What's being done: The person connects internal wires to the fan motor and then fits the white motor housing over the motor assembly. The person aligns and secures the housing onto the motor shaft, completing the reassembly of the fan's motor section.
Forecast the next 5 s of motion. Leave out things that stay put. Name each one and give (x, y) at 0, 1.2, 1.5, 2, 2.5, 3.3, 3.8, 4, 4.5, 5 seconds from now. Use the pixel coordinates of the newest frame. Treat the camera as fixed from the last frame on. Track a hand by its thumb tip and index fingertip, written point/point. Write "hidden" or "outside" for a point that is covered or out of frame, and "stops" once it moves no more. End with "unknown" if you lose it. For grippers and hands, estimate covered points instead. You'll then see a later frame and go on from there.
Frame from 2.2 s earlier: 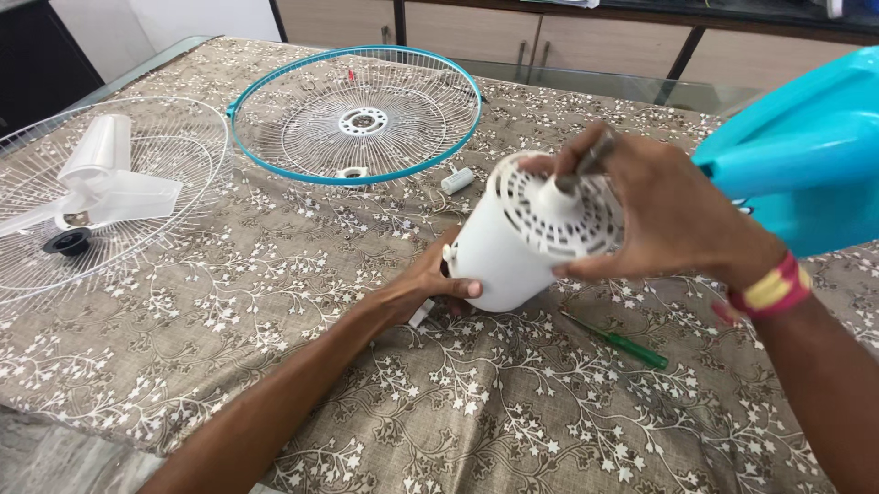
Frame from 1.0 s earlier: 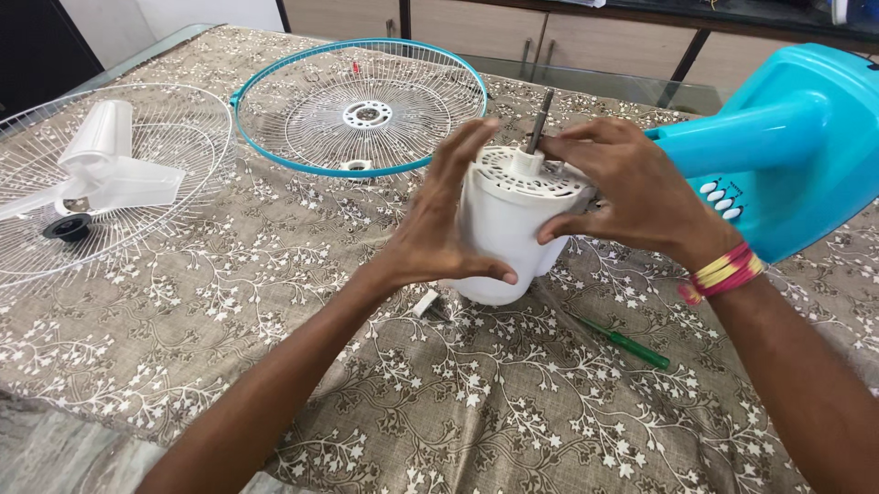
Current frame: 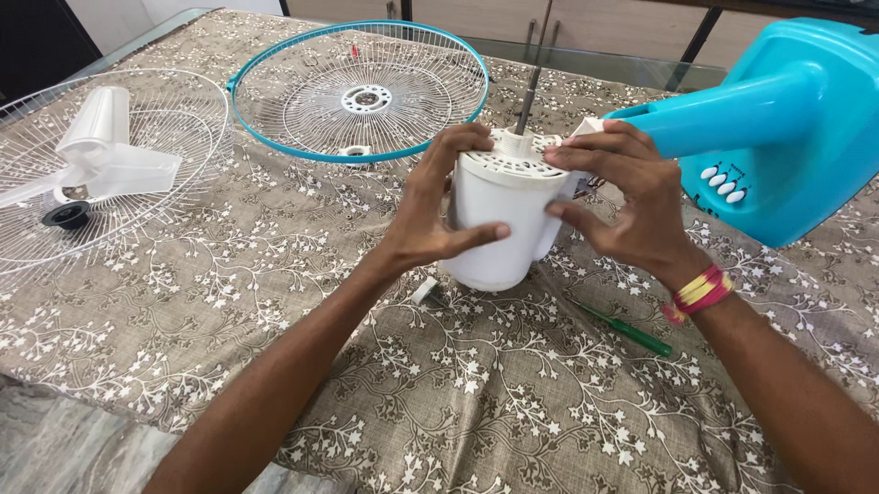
white fan motor housing: (505, 217) (496, 227) (497, 228) (499, 231) (500, 235) stops
turquoise fan stand with base: (772, 121) (747, 118) (749, 119) (753, 122) (763, 122) (801, 119) (807, 118) stops
left hand: (505, 232)/(486, 145) (495, 253)/(482, 174) (491, 264)/(481, 144) (449, 188)/(466, 173) (461, 197)/(469, 168) (501, 149)/(503, 165) (549, 147)/(538, 163) (542, 141)/(524, 168) (536, 144)/(520, 167) (531, 149)/(518, 163)
right hand: (545, 212)/(552, 163) (487, 271)/(498, 201) (490, 272)/(503, 205) (491, 281)/(507, 220) (497, 286)/(519, 207) (549, 260)/(565, 147) (551, 255)/(554, 151) (551, 254)/(559, 166) (557, 251)/(559, 173) (557, 249)/(559, 158)

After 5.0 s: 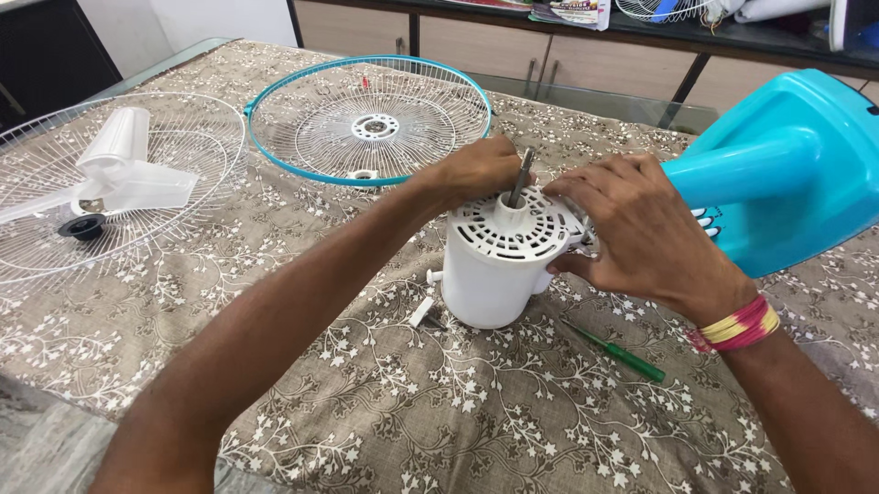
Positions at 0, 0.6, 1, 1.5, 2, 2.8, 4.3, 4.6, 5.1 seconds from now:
turquoise fan stand with base: (776, 165) (769, 165) (758, 169) (755, 168) (760, 166) (754, 166) (762, 166) stops
left hand: (525, 178)/(513, 190) (532, 182)/(515, 192) (521, 176)/(512, 189) (519, 175)/(513, 198) (456, 183)/(494, 223) (474, 225)/(482, 215) (526, 264)/(500, 224) (564, 266)/(559, 235) (580, 251)/(549, 243)
right hand: (548, 273)/(551, 189) (552, 270)/(549, 192) (547, 276)/(549, 203) (547, 275)/(565, 220) (558, 264)/(561, 225) (549, 268)/(568, 212) (586, 282)/(552, 257) (580, 289)/(550, 253) (567, 275)/(539, 260)

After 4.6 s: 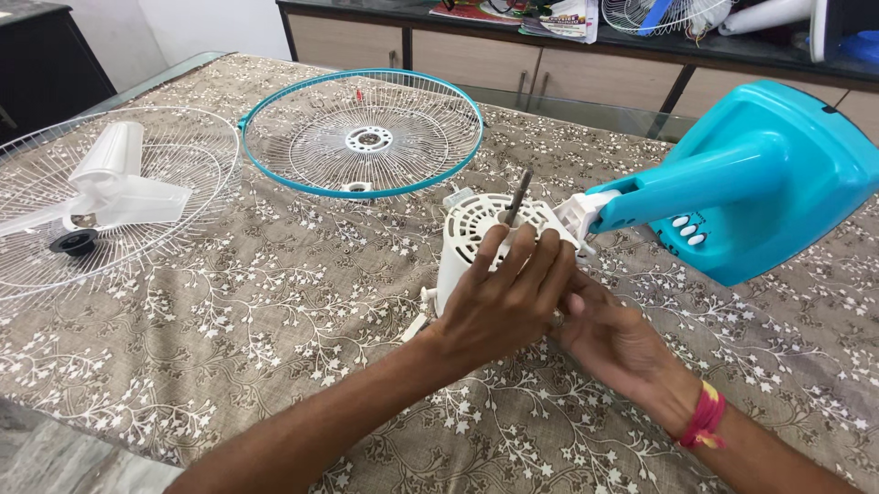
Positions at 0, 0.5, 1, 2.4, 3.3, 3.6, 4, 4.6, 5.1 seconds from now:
white fan motor housing: (492, 268) (487, 268) (488, 267) (479, 263) (484, 258) (484, 262) (487, 261) (495, 255) (488, 236)
turquoise fan stand with base: (750, 173) (750, 173) (750, 173) (750, 173) (750, 173) (750, 173) (750, 173) (778, 200) (739, 200)
left hand: (560, 277)/(555, 246) (576, 262)/(545, 254) (564, 261)/(542, 253) (558, 260)/(537, 256) (526, 275)/(503, 228) (511, 264)/(434, 167) (511, 280)/(448, 164) (499, 289)/(471, 163) (500, 292)/(498, 197)
right hand: (577, 299)/(546, 263) (563, 285)/(535, 270) (564, 285)/(547, 270) (570, 300)/(560, 286) (559, 287)/(550, 278) (546, 298)/(548, 305) (567, 265)/(591, 243) (646, 239)/(644, 168) (641, 230)/(652, 208)

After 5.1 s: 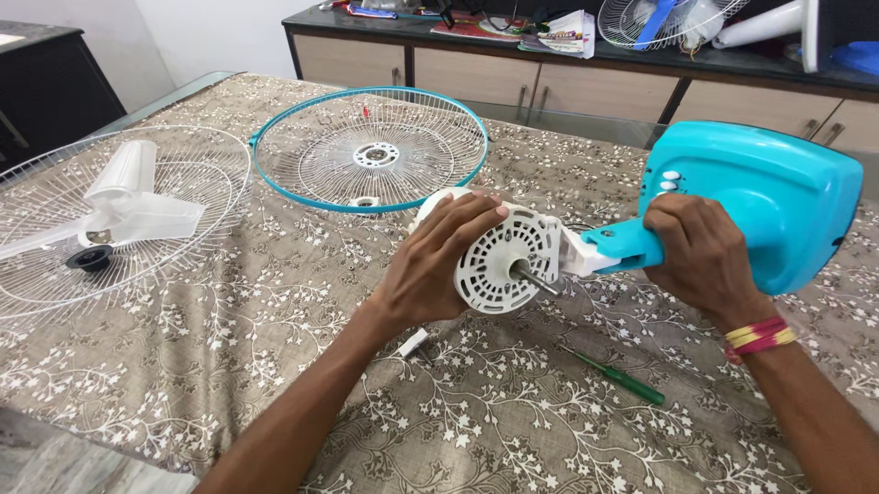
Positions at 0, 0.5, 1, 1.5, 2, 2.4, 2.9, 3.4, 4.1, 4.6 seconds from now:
turquoise fan stand with base: (735, 213) (726, 220) (721, 229) (725, 232) (722, 236) stops
left hand: (502, 305)/(498, 212) (490, 295)/(496, 231) (464, 290)/(477, 223) (464, 261)/(465, 219) (482, 296)/(483, 224) (482, 293)/(483, 223) (483, 291)/(483, 223) (482, 291)/(482, 222) (474, 291)/(456, 200) (465, 289)/(453, 196)
right hand: (641, 242)/(651, 220) (608, 285)/(622, 229) (604, 301)/(617, 239) (598, 249)/(605, 228) (544, 279)/(539, 252) (544, 307)/(541, 246) (524, 295)/(522, 238) (521, 291)/(526, 240) (530, 301)/(530, 214) (533, 261)/(518, 226)

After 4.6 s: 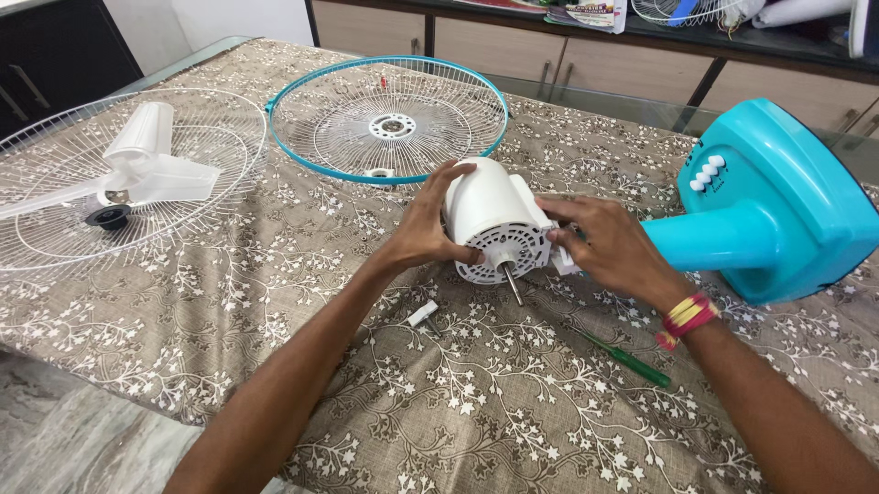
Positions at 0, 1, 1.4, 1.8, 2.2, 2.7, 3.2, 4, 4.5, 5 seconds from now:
turquoise fan stand with base: (755, 215) (756, 210) (757, 213) (735, 202) (736, 197) stops
right hand: (549, 236)/(535, 199) (540, 252)/(549, 212) (586, 261)/(603, 216) (648, 230)/(660, 209) (655, 228)/(662, 206) (659, 226)/(662, 207) (658, 226)/(663, 207) (658, 220)/(663, 206) (559, 290)/(565, 217) (570, 283)/(563, 223)

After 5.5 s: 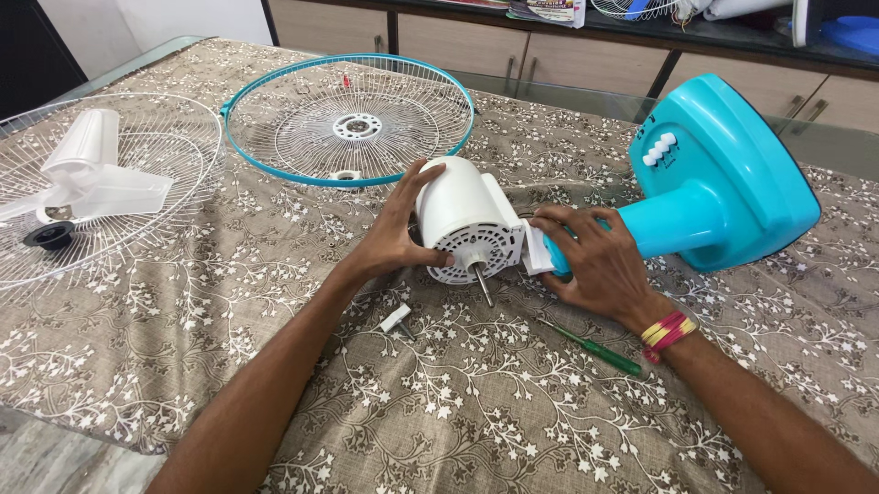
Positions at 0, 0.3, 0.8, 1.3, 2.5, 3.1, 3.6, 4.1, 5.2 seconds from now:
turquoise fan stand with base: (705, 192) (699, 192) (698, 193) (721, 197) (725, 202) (727, 200) (718, 195) (714, 193) (704, 191)
left hand: (450, 266)/(437, 168) (449, 267)/(436, 167) (449, 267)/(438, 167) (450, 276)/(443, 164) (445, 232)/(434, 212) (443, 233)/(431, 210) (443, 234)/(429, 211) (447, 232)/(429, 210) (443, 221)/(420, 212)
right hand: (540, 277)/(536, 221) (544, 284)/(534, 217) (580, 268)/(570, 217) (583, 265)/(578, 224) (576, 265)/(582, 231) (586, 259)/(585, 232) (585, 267)/(584, 227) stops

